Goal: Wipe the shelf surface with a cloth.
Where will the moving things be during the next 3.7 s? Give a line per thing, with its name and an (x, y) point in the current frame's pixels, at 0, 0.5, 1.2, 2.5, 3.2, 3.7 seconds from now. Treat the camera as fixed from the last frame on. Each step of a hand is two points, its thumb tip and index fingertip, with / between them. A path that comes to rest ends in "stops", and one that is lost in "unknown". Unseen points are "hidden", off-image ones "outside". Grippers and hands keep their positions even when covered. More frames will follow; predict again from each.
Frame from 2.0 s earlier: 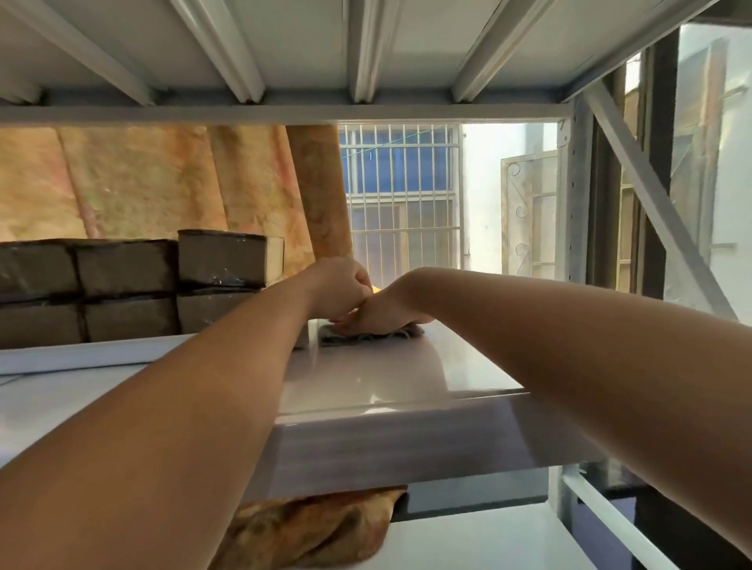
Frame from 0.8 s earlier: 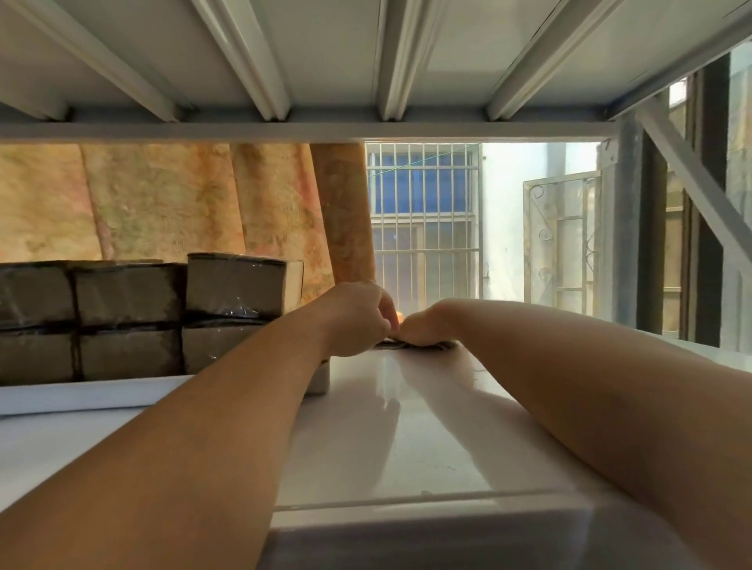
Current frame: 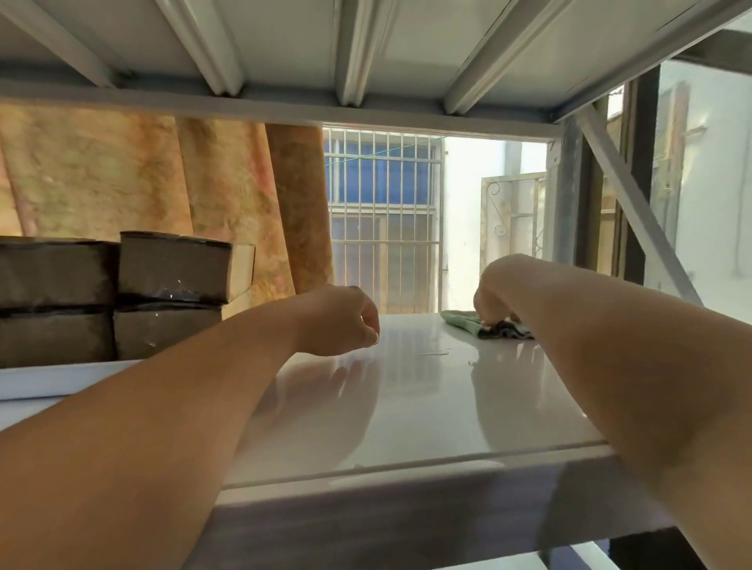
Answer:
gray-green cloth: (473, 331) (546, 331) (361, 385) (595, 350) (384, 392) (627, 359)
left hand: (380, 328)/(381, 334) (404, 329)/(404, 338) (369, 258)/(379, 268) (376, 298)/(385, 311) (362, 293)/(370, 303) (466, 315)/(472, 326)

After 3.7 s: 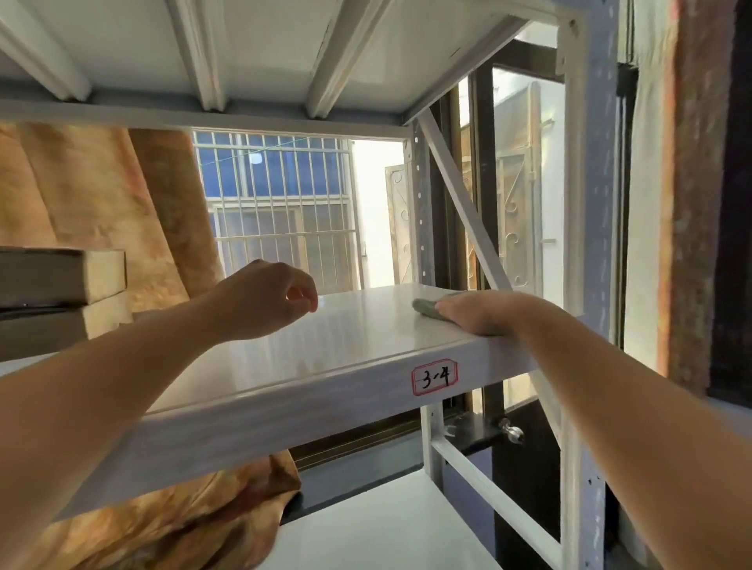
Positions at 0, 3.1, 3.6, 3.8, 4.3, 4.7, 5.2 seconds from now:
gray-green cloth: (430, 309) (344, 301) (229, 318) (228, 317) (226, 314) (322, 303) (410, 301)
left hand: (307, 291)/(317, 299) (244, 244)/(250, 246) (218, 240)/(234, 238) (202, 245)/(217, 244) (191, 249)/(193, 248) (222, 257)/(236, 263) (268, 265)/(278, 271)
right hand: (428, 322)/(433, 325) (317, 290)/(317, 286) (195, 309)/(199, 317) unknown

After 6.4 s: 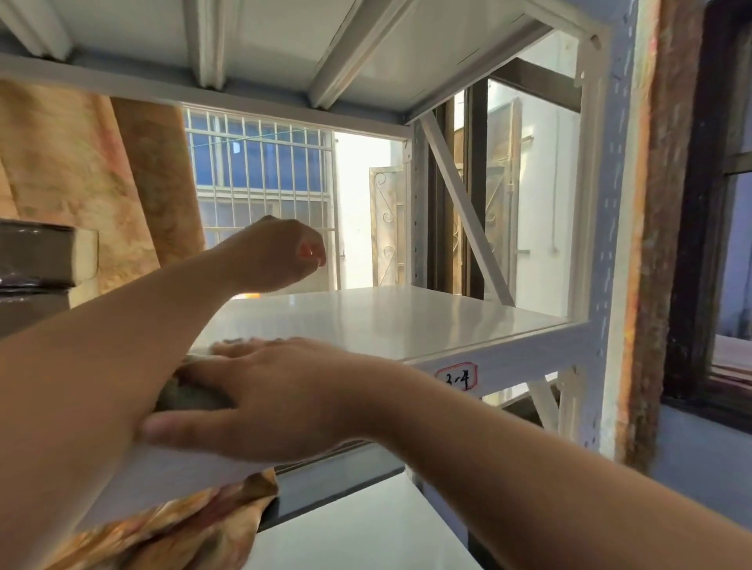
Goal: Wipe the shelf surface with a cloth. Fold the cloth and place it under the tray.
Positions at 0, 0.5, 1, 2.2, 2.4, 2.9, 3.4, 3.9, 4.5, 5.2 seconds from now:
gray-green cloth: (194, 390) (174, 358) (422, 305) (266, 350) (273, 304) (278, 280) (264, 290) (261, 273) (239, 271) (239, 239)
left hand: (316, 253)/(325, 256) (272, 261)/(281, 271) (269, 297)/(280, 303) (135, 313)/(138, 307) (144, 306)/(146, 302) (201, 312)/(183, 317) (238, 257)/(227, 219) (238, 263)/(237, 264) (227, 250)/(242, 252) (213, 227)/(225, 211)
right hand: (154, 417)/(162, 368) (158, 352)/(177, 347) (432, 307)/(421, 304) (219, 339)/(198, 335) (249, 290)/(223, 264) (253, 246)/(266, 247) (263, 264)/(258, 272) (274, 227)/(258, 230) (246, 258)/(216, 242) (253, 248)/(241, 234)

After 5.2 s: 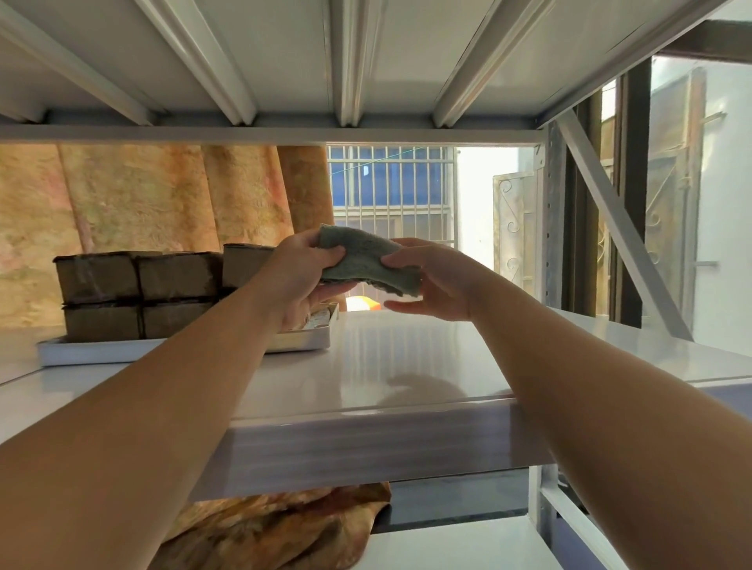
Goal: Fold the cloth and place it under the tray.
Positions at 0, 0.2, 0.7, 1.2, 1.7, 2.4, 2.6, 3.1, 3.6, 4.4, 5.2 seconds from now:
gray-green cloth: (368, 260) (371, 257) (368, 243) (340, 246) (257, 300) (246, 324) (248, 328) (258, 328) stops
small taped cardboard box: (248, 264) (248, 264) (248, 264) (248, 264) (248, 264) (248, 264) (248, 264) (248, 264) (240, 274) (238, 267) (161, 272)
left hand: (347, 250)/(357, 236) (348, 250)/(357, 235) (335, 243)/(350, 216) (302, 241)/(322, 232) (237, 292)/(252, 292) (227, 301)/(246, 315) (222, 321)/(244, 329) (219, 290)/(232, 299) (223, 293)/(218, 238) (223, 288)/(230, 226) (244, 299)/(260, 300)
right hand: (379, 268)/(369, 255) (392, 265)/(383, 248) (394, 248)/(384, 230) (378, 252)/(356, 241) (295, 296)/(295, 299) (284, 315)/(307, 315) (287, 317)/(314, 316) (285, 286)/(313, 262) (290, 283)/(276, 241) (305, 303)/(295, 226) (343, 319)/(331, 318)

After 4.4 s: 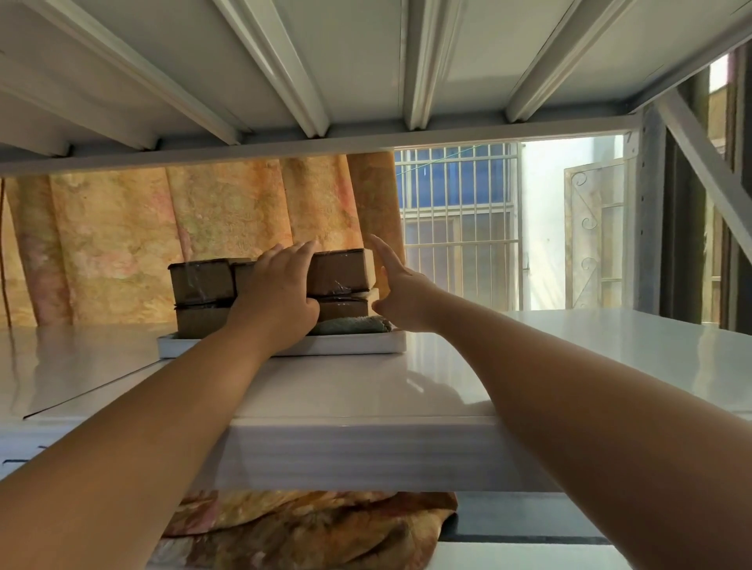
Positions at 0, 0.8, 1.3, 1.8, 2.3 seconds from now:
shallow white tray: (291, 346) (291, 346) (239, 349) (274, 346) (306, 348)
small taped cardboard box: (342, 273) (306, 280) stops
left hand: (307, 292)/(313, 233) (327, 302)/(340, 303) (329, 317)/(318, 320) (315, 332)/(317, 311) (332, 352)/(350, 314)
right hand: (380, 306)/(370, 231) (419, 322)/(405, 322) (433, 350)/(398, 311) (393, 334)/(380, 326) (401, 320)/(419, 317)

